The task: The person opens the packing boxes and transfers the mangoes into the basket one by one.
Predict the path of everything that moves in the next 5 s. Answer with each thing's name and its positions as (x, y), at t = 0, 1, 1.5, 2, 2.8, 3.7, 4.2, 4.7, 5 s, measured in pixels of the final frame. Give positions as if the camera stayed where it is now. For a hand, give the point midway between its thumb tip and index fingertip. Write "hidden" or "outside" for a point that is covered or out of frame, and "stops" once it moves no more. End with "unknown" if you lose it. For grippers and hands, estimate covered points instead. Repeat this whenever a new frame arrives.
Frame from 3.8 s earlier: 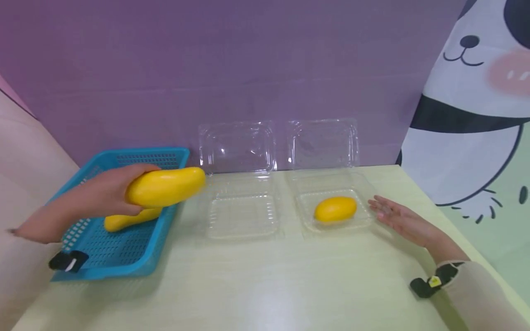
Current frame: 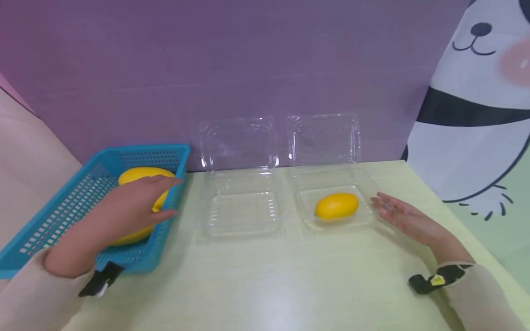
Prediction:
small oval orange-yellow mango: (336, 206) (336, 206) (336, 206) (336, 206) (339, 205) (340, 204) (338, 200) (338, 191) (333, 191)
left hand: (181, 198) (279, 206) (319, 205) (342, 203) (343, 204) (343, 205) (339, 203) (338, 193) (334, 193)

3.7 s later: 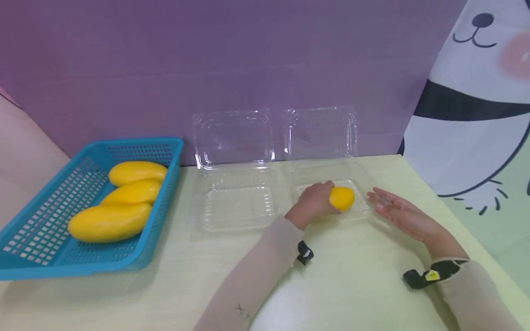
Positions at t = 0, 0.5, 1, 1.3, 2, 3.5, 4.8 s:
small oval orange-yellow mango: (336, 199) (334, 195) (335, 185) (330, 186) (299, 187) (221, 203) (136, 193)
left hand: (339, 200) (335, 198) (335, 188) (331, 188) (300, 189) (221, 203) (137, 197)

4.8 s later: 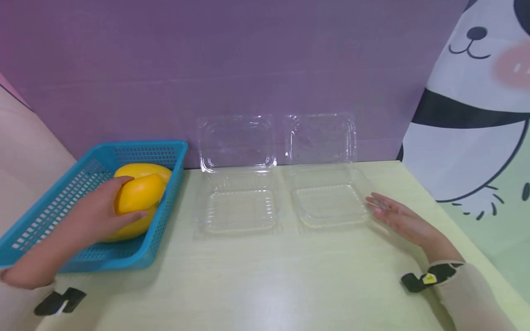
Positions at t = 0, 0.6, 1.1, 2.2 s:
small oval orange-yellow mango: (141, 194) (127, 226) (127, 239) (128, 243)
left hand: (142, 198) (131, 228) (134, 241) (132, 245)

